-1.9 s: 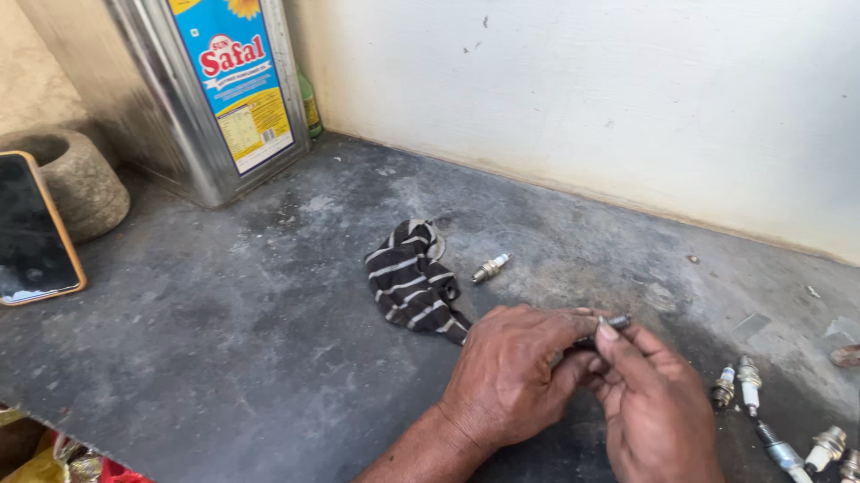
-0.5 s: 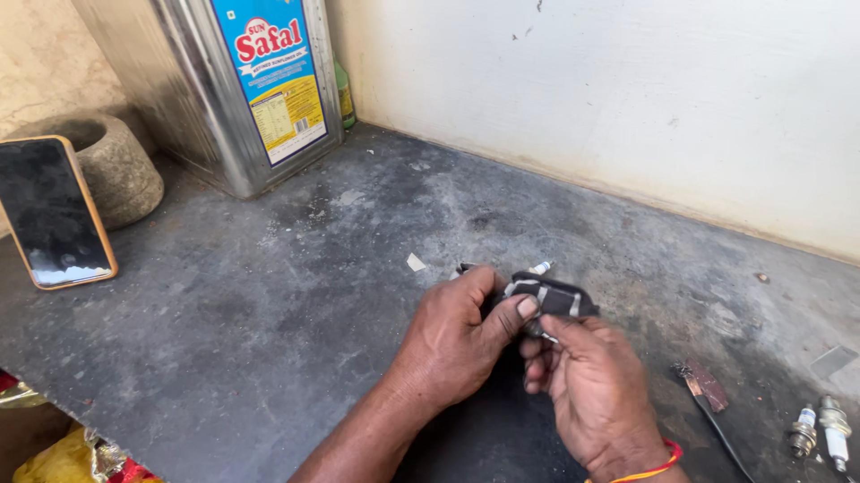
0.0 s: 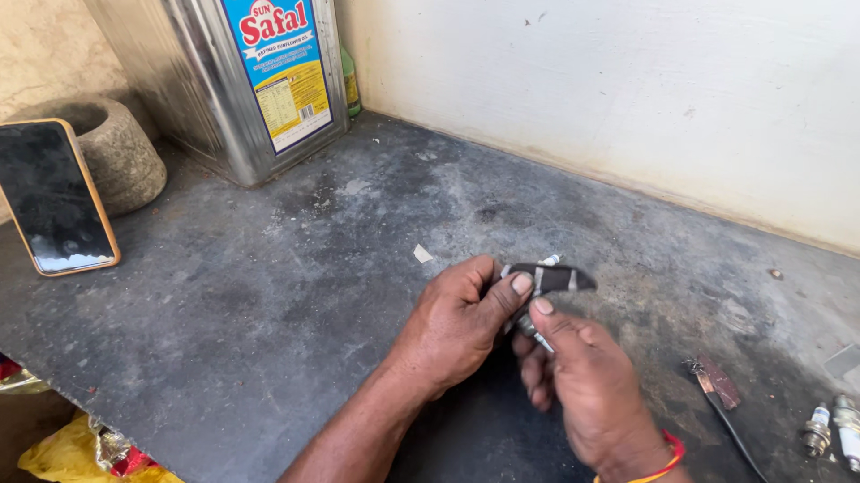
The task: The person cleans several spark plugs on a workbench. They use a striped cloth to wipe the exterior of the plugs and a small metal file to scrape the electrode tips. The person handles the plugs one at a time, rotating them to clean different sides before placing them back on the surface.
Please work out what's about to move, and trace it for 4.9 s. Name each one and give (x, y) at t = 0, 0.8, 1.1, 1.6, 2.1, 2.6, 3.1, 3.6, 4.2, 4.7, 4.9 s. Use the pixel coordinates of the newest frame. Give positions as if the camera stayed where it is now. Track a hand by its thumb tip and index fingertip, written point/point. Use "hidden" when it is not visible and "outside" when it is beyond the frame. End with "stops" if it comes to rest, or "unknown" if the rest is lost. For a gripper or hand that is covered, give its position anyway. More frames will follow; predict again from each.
black and white striped cloth: (540, 282) (524, 274) (503, 264) (531, 268) (519, 261) (505, 261) (507, 264) (511, 265) stops
spark plug: (533, 331) (530, 322) (530, 311) (546, 334) (539, 320) (534, 315) (557, 293) (563, 292) (561, 297) (553, 297) (551, 301)
left hand: (525, 278)/(510, 311) (510, 264)/(500, 305) (481, 242)/(491, 281) (526, 276)/(529, 292) (523, 276)/(520, 293) (502, 253)/(507, 290) (492, 256)/(519, 277) (495, 263)/(514, 281) (494, 267)/(509, 286) (502, 269)/(513, 289) (502, 271)/(514, 290)
right hand: (537, 301)/(517, 342) (506, 320)/(524, 308) (555, 300)/(522, 333) (551, 313)/(532, 309) (524, 324)/(535, 307) (524, 329)/(540, 308) (582, 296)/(558, 274) (577, 299)/(555, 269) (581, 305)/(557, 267) (555, 314)/(544, 269) (555, 319)/(542, 278)

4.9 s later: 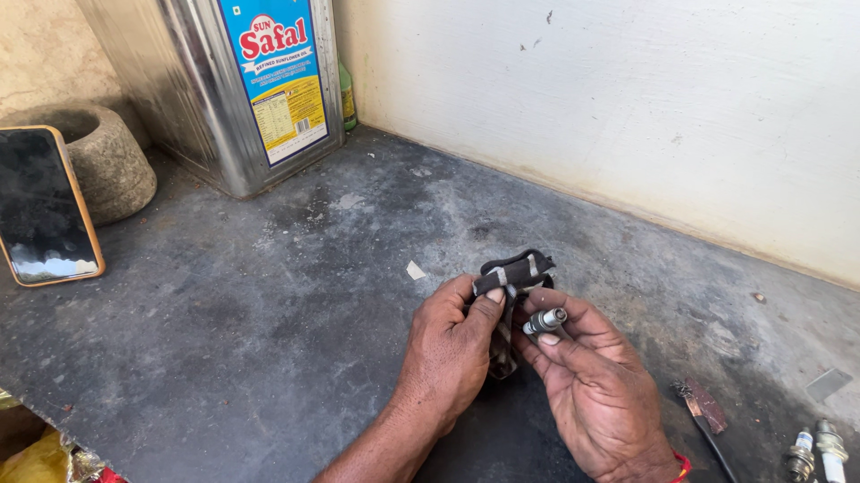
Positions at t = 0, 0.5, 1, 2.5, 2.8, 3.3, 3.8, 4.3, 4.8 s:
black and white striped cloth: (511, 282) (515, 282) (517, 285) (438, 275) stops
spark plug: (544, 322) (548, 320) (522, 337) (570, 353) (579, 356) (580, 353) (585, 355) (589, 358) (591, 359)
small reddish piece of sandpaper: (708, 407) (708, 407) (708, 407) (706, 396) (733, 357) (610, 353) (597, 347) stops
left hand: (496, 290)/(508, 310) (503, 290)/(510, 306) (508, 291)/(494, 316) (586, 371)/(581, 342) (587, 372)/(587, 342) (582, 373)/(590, 339) (583, 374)/(585, 355) (581, 374)/(583, 353) (579, 376)/(580, 365)
right hand: (547, 340)/(535, 298) (547, 340)/(543, 299) (520, 339)/(522, 313) (706, 403)/(723, 397) (739, 371)/(748, 376) (619, 345)/(611, 336) (601, 336)/(594, 331) (606, 336)/(600, 330) (607, 335)/(602, 332)

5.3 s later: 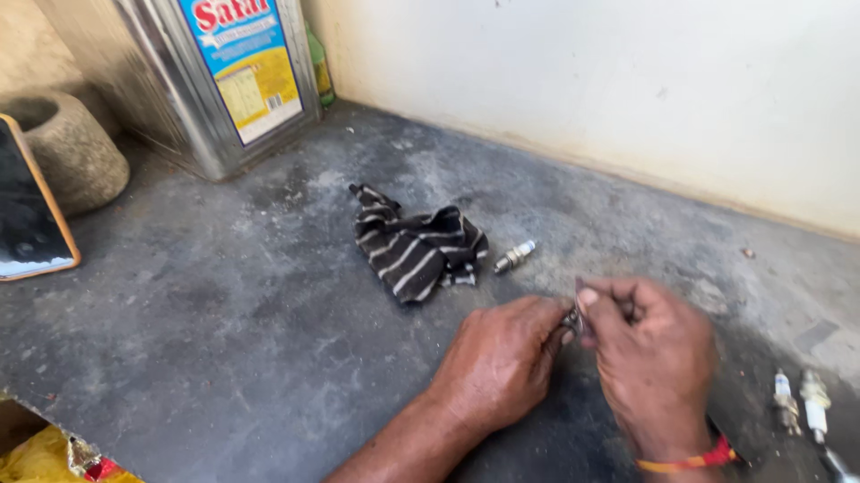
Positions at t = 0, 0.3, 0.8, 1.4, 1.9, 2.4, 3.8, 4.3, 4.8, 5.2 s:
spark plug: (568, 318) (563, 312) (559, 311) (562, 316) (562, 316) (561, 318) (555, 317) (554, 311) (545, 319) (551, 323)
small reddish piece of sandpaper: (582, 309) (611, 306) (591, 316) (582, 322) (583, 326) (578, 331) (574, 323) (569, 320) (558, 328) (565, 327)
left hand: (562, 337)/(567, 319) (562, 328)/(564, 303) (560, 333)/(564, 307) (558, 332)/(566, 306) (558, 333)/(569, 307) (560, 332)/(561, 317) (566, 339)/(555, 317) (565, 335)/(544, 315) (560, 328)/(539, 311) (562, 341)/(540, 326)
right hand: (589, 295)/(586, 290) (617, 291)/(614, 273) (601, 302)/(594, 289) (587, 300)/(582, 292) (584, 303)/(580, 294) (579, 307)/(577, 299) (580, 296)/(578, 292) (581, 299)/(581, 304) (575, 307)/(582, 308) (577, 299)/(580, 292)

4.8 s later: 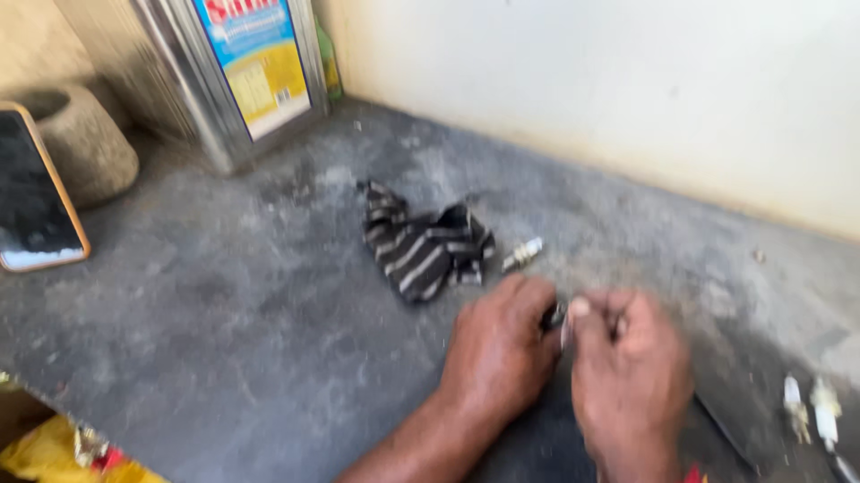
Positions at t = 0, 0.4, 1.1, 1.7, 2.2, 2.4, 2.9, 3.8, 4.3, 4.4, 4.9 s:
spark plug: (554, 317) (560, 321) (557, 318) (561, 324) (569, 316) (567, 316) (570, 318) (582, 325) stops
small reddish piece of sandpaper: (566, 326) (574, 325) (572, 324) (577, 325) (620, 299) (594, 305) (583, 314) (585, 311) (591, 318) (587, 317) (602, 306)
left hand: (569, 325)/(548, 308) (571, 339)/(549, 323) (570, 334)/(548, 321) (569, 338)/(551, 320) (582, 334)/(572, 318) (574, 335)/(572, 315) (577, 336)/(567, 329) (584, 346)/(581, 334) (584, 342)/(573, 334) (586, 341)/(573, 331) (591, 340)/(580, 327)
right hand: (584, 305)/(591, 306) (586, 297)/(589, 290) (586, 299)/(590, 295) (589, 297)/(597, 296) (629, 292)/(622, 278) (605, 298)/(605, 281) (587, 296)/(586, 297) (590, 294)/(590, 297) (596, 300)/(592, 300) (590, 298)/(589, 297) (611, 301)/(608, 303)

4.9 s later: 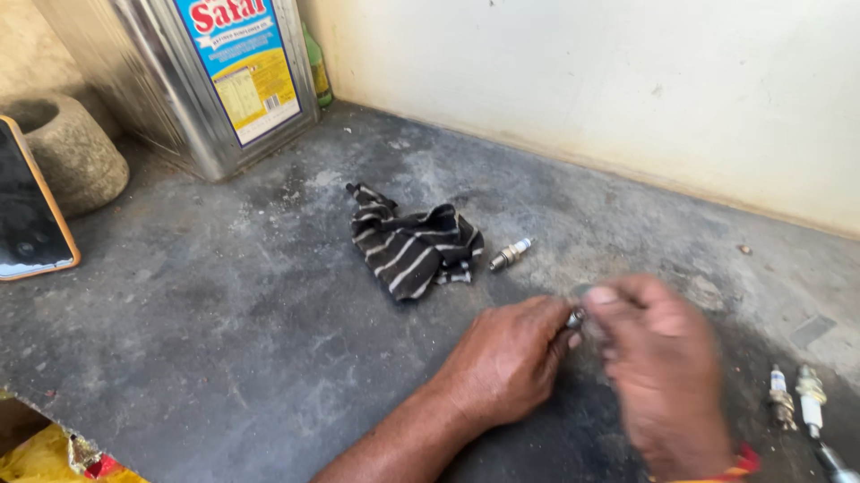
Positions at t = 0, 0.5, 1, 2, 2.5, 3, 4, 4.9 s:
spark plug: (572, 319) (585, 337) (572, 321) (572, 322) (566, 315) (560, 312) (558, 311) (563, 319)
small reddish piece of sandpaper: (589, 303) (582, 307) (583, 315) (579, 305) (577, 304) (609, 304) (597, 324) (584, 334)
left hand: (577, 337)/(567, 325) (578, 352)/(570, 335) (574, 344)/(559, 335) (567, 349)/(555, 336) (564, 343)/(554, 330) (564, 335)/(561, 314) (559, 335)/(563, 304) (557, 332)/(566, 312)
right hand: (597, 299)/(595, 301) (583, 289)/(582, 289) (586, 296)/(583, 301) (587, 292)/(597, 293) (584, 283)/(591, 284) (621, 298)/(633, 275) (602, 307)/(590, 295) (582, 310)/(580, 315)

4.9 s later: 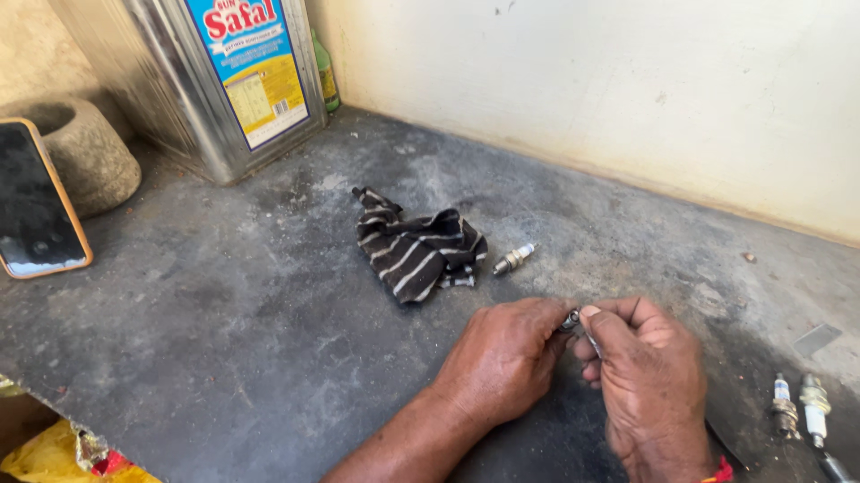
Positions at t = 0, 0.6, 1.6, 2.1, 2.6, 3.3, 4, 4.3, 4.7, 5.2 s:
small reddish piece of sandpaper: (590, 337) (577, 341) (593, 332) (596, 337) (583, 336) (604, 328) (575, 344) (569, 350) (597, 324) (565, 309)
left hand: (562, 334)/(571, 314) (567, 333)/(560, 328) (570, 344)/(568, 319) (569, 345)/(569, 313) (565, 335)/(557, 320) (570, 341)/(563, 319) (564, 336)/(555, 319) (562, 329)/(557, 314) (562, 336)/(549, 326) (565, 332)/(548, 326)
right hand: (588, 312)/(586, 318) (574, 320)/(575, 319) (595, 316)/(588, 306) (590, 309)/(589, 304) (584, 308)/(585, 302) (610, 310)/(608, 300) (582, 318)/(582, 314) (578, 320)/(578, 316) (606, 307)/(601, 298) (571, 306)/(575, 288)

